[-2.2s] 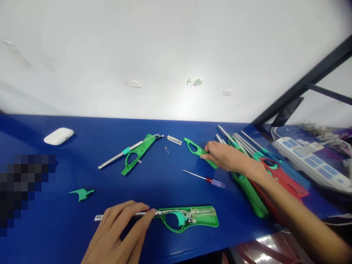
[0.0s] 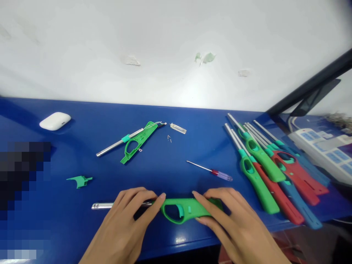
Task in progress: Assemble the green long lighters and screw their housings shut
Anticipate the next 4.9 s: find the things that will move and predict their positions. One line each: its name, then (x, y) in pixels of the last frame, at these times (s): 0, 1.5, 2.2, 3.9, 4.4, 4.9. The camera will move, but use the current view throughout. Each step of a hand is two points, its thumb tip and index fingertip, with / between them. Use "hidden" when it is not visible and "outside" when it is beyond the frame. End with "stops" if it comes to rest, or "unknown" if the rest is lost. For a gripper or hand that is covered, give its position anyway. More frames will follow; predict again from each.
green long lighter with metal nozzle: (168, 208) (173, 215) (180, 207) (153, 249) (153, 231) (142, 202)
green housing cover half: (190, 208) (194, 216) (198, 211) (174, 252) (175, 232) (165, 199)
left hand: (137, 212)/(167, 198) (151, 218)/(172, 202) (130, 207)/(144, 184) (143, 239)/(159, 222) (142, 227)/(152, 219) (146, 215)/(157, 190)
right hand: (205, 218)/(194, 196) (193, 219)/(188, 211) (203, 216)/(196, 202) unknown

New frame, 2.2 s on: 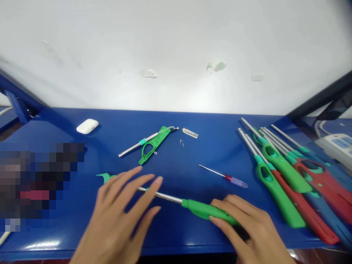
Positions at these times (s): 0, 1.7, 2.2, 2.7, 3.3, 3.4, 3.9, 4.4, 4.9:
green long lighter with metal nozzle: (194, 208) (172, 237) (170, 226) (159, 199) (160, 200) (160, 199) (162, 200) (157, 199) (156, 200)
green housing cover half: (212, 213) (194, 238) (191, 227) (180, 197) hidden hidden hidden hidden hidden
small screwdriver with purple and red handle: (228, 178) (228, 178) (228, 178) (231, 174) (208, 193) (208, 191) (207, 189) (192, 130) (188, 134)
left hand: (149, 202)/(161, 182) (162, 229)/(175, 218) (159, 221)/(167, 216) (162, 212)/(172, 189) (173, 205)/(182, 186) (170, 203)/(183, 186) (173, 201)/(183, 189) (172, 200)/(178, 189) (171, 201)/(179, 190)

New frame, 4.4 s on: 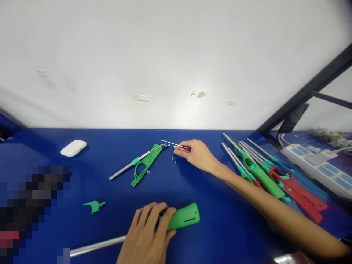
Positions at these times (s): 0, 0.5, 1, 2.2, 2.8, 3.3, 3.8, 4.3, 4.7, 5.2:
small screwdriver with purple and red handle: (183, 147) (180, 150) (191, 154) (194, 162) (204, 165) (208, 177) (247, 195) (251, 216) (240, 212) (209, 210)
tiny silver screw: (173, 158) hidden hidden (185, 167) (192, 172) (198, 183) (233, 219) (229, 212) (220, 209) (196, 205)
right hand: (176, 151)/(179, 151) (171, 156)/(173, 151) (181, 159)/(185, 159) (185, 165)/(192, 171) (191, 170)/(195, 171) (197, 179)/(203, 189) (233, 194)/(236, 206) (232, 208)/(231, 210) (223, 207)/(223, 207) (209, 201)/(201, 204)

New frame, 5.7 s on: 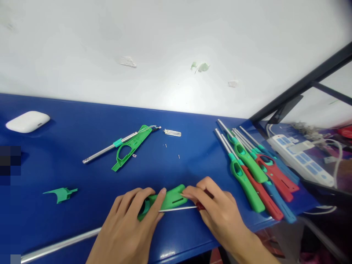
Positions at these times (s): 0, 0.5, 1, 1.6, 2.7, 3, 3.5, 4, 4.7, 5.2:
small screwdriver with purple and red handle: (199, 206) (228, 186) (224, 205) (223, 202) (201, 189) (198, 192) (200, 191) (201, 192) stops
right hand: (201, 193)/(184, 194) (226, 192)/(229, 188) (219, 200)/(218, 208) (218, 197)/(222, 210) (203, 193)/(193, 178) (204, 194)/(189, 183) (206, 195)/(198, 182) (209, 194)/(201, 190) (195, 193)/(196, 186) (212, 194)/(203, 184)

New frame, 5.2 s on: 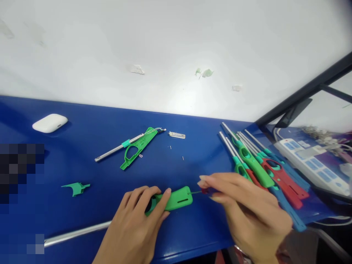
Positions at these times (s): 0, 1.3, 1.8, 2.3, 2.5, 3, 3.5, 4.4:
green long lighter with metal nozzle: (146, 209) (146, 205) (195, 205) (227, 166) stops
small screwdriver with purple and red handle: (206, 191) hidden hidden hidden hidden (196, 172) stops
green housing shell half: (139, 147) (139, 147) (139, 147) (139, 147) (137, 149) (136, 159) (164, 208) (166, 205)
metal nozzle tube with teal collar and wires: (126, 143) (126, 143) (126, 143) (126, 143) (126, 143) (126, 143) (126, 143) (107, 204)
left hand: (159, 209)/(171, 192) (158, 209)/(171, 192) (224, 220)/(236, 213) (152, 175)/(160, 164) (125, 166)/(120, 163) (96, 198)/(104, 185) (121, 216)/(129, 189) (111, 205)/(125, 186)
right hand: (214, 192)/(204, 181) (211, 194)/(192, 189) unknown

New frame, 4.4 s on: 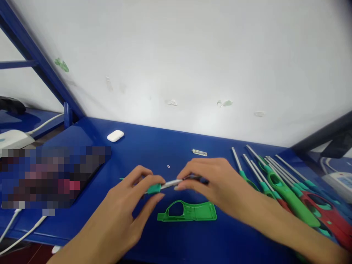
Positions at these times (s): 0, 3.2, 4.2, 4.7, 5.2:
metal nozzle tube with teal collar and wires: (155, 189) hidden (156, 227) (149, 223) (148, 220)
green housing shell half: hidden (248, 223) (197, 229) (192, 230) (193, 229)
right hand: (177, 183)/(178, 184) (248, 239)/(252, 226) (201, 231)/(186, 222) (202, 233)/(182, 226) (195, 234)/(179, 227)

